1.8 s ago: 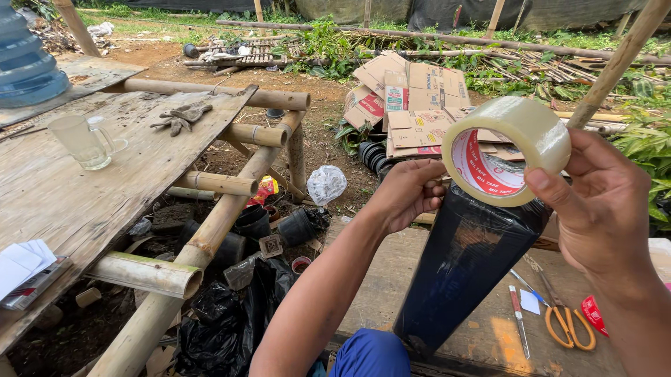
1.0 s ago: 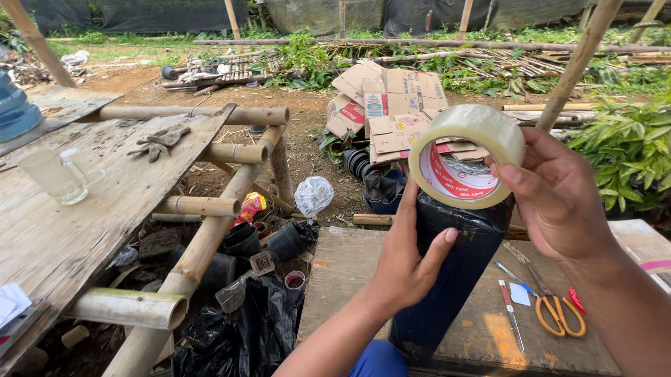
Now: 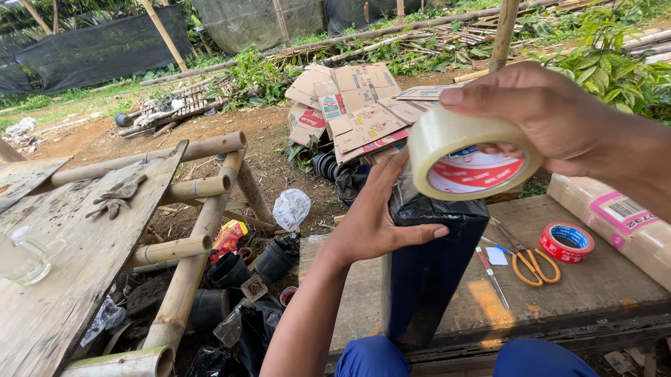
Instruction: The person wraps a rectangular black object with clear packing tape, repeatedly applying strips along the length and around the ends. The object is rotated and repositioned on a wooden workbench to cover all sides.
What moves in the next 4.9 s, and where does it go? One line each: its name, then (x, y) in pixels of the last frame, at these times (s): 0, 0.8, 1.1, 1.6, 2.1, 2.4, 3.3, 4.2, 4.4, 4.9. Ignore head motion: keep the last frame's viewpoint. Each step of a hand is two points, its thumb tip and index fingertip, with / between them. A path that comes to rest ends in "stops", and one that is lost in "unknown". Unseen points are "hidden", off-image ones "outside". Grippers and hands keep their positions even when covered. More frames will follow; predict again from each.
clear packing tape roll: (474, 153) (506, 221) (474, 241) (434, 233) (293, 278) (294, 279) (283, 306) (355, 317) (419, 318) (542, 349)
long black wrapped box: (432, 262) (414, 235) (379, 203) (337, 238) (345, 279) (382, 290) (384, 297) (411, 310) (403, 309) (401, 322)
left hand: (442, 238)/(417, 146) (414, 232)/(390, 144) (426, 247)/(421, 181) (386, 274)/(389, 200) (288, 305)/(261, 252) (298, 301)/(280, 270) (296, 329)/(259, 292) (289, 299)/(291, 305) (286, 297)/(287, 303) (283, 301)/(284, 306)
right hand: (457, 105)/(445, 132) (488, 185)/(481, 206) (468, 188)/(456, 202) (439, 262)/(443, 266) (465, 279)/(461, 279) (497, 318)/(497, 301) (292, 326)/(299, 307) (356, 342)/(358, 315) (421, 341)/(425, 315) (539, 361)/(540, 353)

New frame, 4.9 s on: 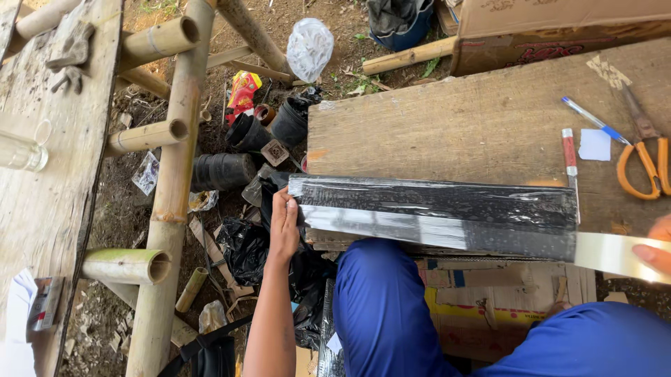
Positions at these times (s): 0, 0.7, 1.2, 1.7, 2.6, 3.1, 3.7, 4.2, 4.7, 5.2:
clear packing tape roll: (624, 257) (618, 259) (599, 257) (609, 252) (598, 248) (581, 251) outside hidden hidden hidden
long black wrapped box: (433, 217) (419, 213) (420, 216) (435, 212) (428, 210) (416, 214) (484, 245) outside (541, 285) outside
left hand: (291, 197)/(295, 199) (291, 199)/(294, 204) (288, 201)/(278, 182) (402, 246)/(364, 198) (370, 254)/(355, 210) (531, 275)/(585, 203) (526, 273)/(608, 79) (566, 370)/outside (466, 247)/(454, 115) unknown
right hand: (610, 270)/(617, 258) (624, 253)/(633, 261) (615, 246)/(611, 261) (623, 231)/(628, 255) (615, 231)/(612, 247) (595, 232)/(598, 246) outside/(629, 217) unknown

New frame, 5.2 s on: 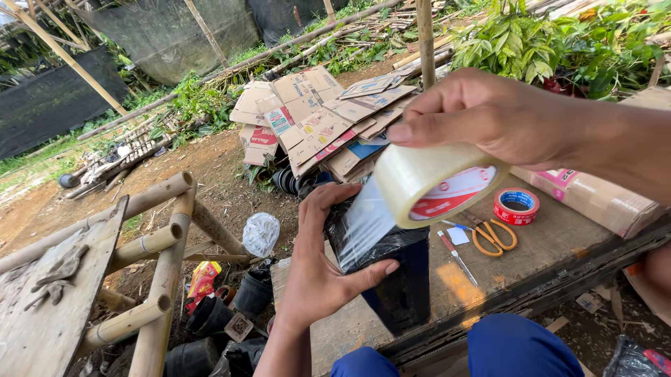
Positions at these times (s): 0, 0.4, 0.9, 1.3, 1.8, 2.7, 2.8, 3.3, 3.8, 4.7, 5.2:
clear packing tape roll: (440, 180) (468, 195) (439, 218) (397, 236) (310, 265) (282, 312) (281, 318) (272, 316) (279, 324) (312, 323) (311, 325)
long black wrapped box: (388, 257) (380, 249) (363, 257) (328, 266) (314, 309) (379, 307) (379, 308) (367, 302) (363, 304) (374, 301) (373, 302)
left hand: (396, 267)/(349, 187) (386, 272)/(338, 193) (363, 263)/(329, 195) (363, 287)/(339, 215) (281, 314)/(258, 254) (291, 333)/(272, 310) (290, 337)/(273, 314) (282, 336)/(270, 316) (269, 339)/(265, 322) (273, 309)/(279, 308) (271, 311)/(275, 313)
right hand: (396, 137)/(408, 171) (440, 154)/(445, 184) (418, 177)/(414, 194) (366, 194)/(366, 218) (398, 264)/(402, 271) (460, 272)/(468, 280) (451, 287)/(469, 279) (265, 345)/(267, 281) (285, 344)/(289, 313) (319, 342)/(320, 316) (320, 346)/(321, 321)

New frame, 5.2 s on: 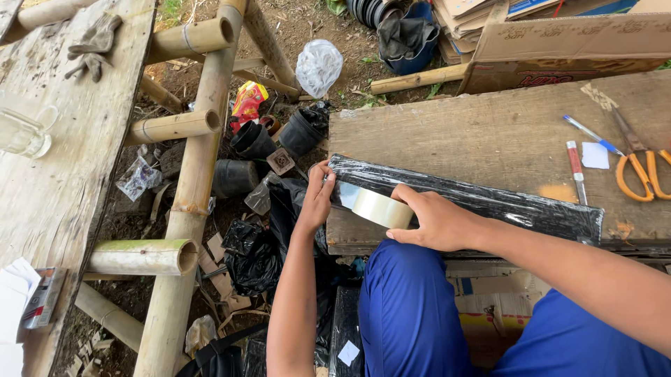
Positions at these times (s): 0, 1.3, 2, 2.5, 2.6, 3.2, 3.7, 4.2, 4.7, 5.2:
clear packing tape roll: (383, 209) (382, 214) (383, 217) (384, 218) (384, 221) (456, 243) (640, 296) (616, 297) (607, 289) (601, 291)
long black wrapped box: (465, 207) (460, 211) (467, 214) (470, 216) (470, 217) (468, 213) (457, 219) (453, 227) (452, 225) (452, 221)
left hand: (331, 171)/(333, 173) (311, 202)/(305, 188) (328, 170)/(331, 166) (335, 178)/(335, 185) (335, 177)/(336, 183) (334, 176)/(334, 182) (335, 176)/(332, 183) (335, 181)/(331, 187) (373, 214)/(343, 179) (567, 319)/(561, 259)
right hand: (390, 236)/(395, 208) (388, 240)/(390, 210) (390, 242)/(393, 213) (395, 247)/(397, 217) (396, 250)/(395, 216) (455, 273)/(456, 237) (640, 300)/(651, 299) (625, 300)/(627, 299) (623, 285)/(617, 291) (617, 287)/(611, 294)

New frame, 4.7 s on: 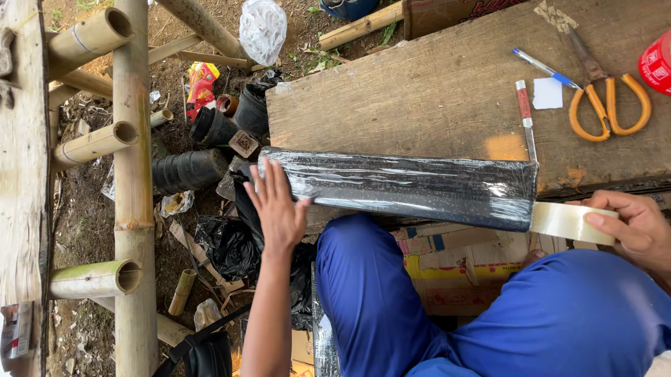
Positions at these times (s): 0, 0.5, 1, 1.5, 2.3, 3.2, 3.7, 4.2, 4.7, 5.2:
clear packing tape roll: (574, 222) (564, 227) (560, 237) (561, 225) (574, 230) (581, 238) (567, 228) (561, 242) (460, 315) (394, 299)
long black wrapped box: (396, 188) (394, 186) (395, 190) (388, 186) (365, 179) stops
small red-handled knife: (526, 121) (526, 121) (526, 121) (526, 121) (526, 121) (590, 208) (565, 244) (627, 87) (534, 112) (534, 112)
left hand: (309, 195)/(275, 161) (515, 269)/(506, 210) (521, 257)/(532, 216) (518, 241)/(531, 205) (581, 262)/(542, 211) (593, 262)/(552, 216) (588, 260)/(547, 214) (570, 265)/(550, 215) (465, 331)/(474, 283) (370, 294)/(405, 261)
right hand: (589, 216)/(584, 223) (580, 222)/(575, 229) (556, 227)/(564, 236) (585, 216)/(568, 224) (598, 211)/(577, 200) (617, 237)/(607, 218) (605, 286)/(562, 258) (597, 106)/(637, 52) (546, 159)/(532, 100) (523, 217)/(490, 159)

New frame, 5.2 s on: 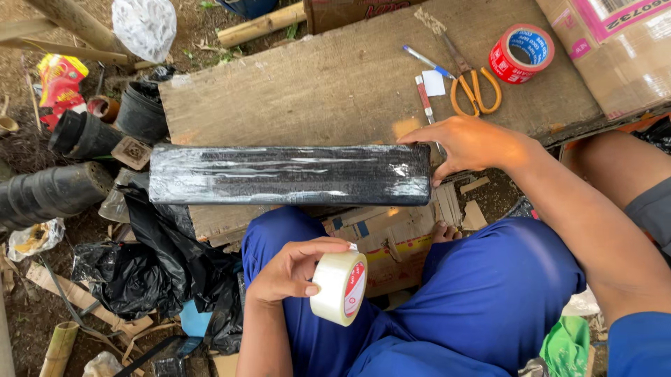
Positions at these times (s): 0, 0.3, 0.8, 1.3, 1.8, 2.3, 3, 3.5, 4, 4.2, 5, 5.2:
clear packing tape roll: (339, 287) (336, 287) (339, 286) (326, 294) (320, 304) (328, 300) (342, 285) (333, 290) (275, 306) (256, 309) hidden hidden
long black wrapped box: (290, 175) (292, 175) (294, 175) (288, 181) (284, 181) (284, 136) (266, 143) (304, 36) (371, 98) (312, 159) (242, 209) (242, 209)
left hand: (314, 288)/(343, 248) (312, 290)/(342, 248) (315, 291)/(344, 249) (310, 301)/(334, 255) (307, 311)/(334, 268) (318, 311)/(344, 273) (338, 304)/(362, 271) (321, 307)/(346, 274) (238, 327)/(294, 287) (197, 337)/(261, 270) unknown
right hand: (436, 189)/(403, 142) (445, 195)/(394, 129) (438, 206)/(381, 136) (416, 213)/(367, 133) (360, 208)/(317, 150) (327, 166)/(305, 93) (195, 159)/(149, 80) outside (468, 27)/outside (331, 205)/outside unknown

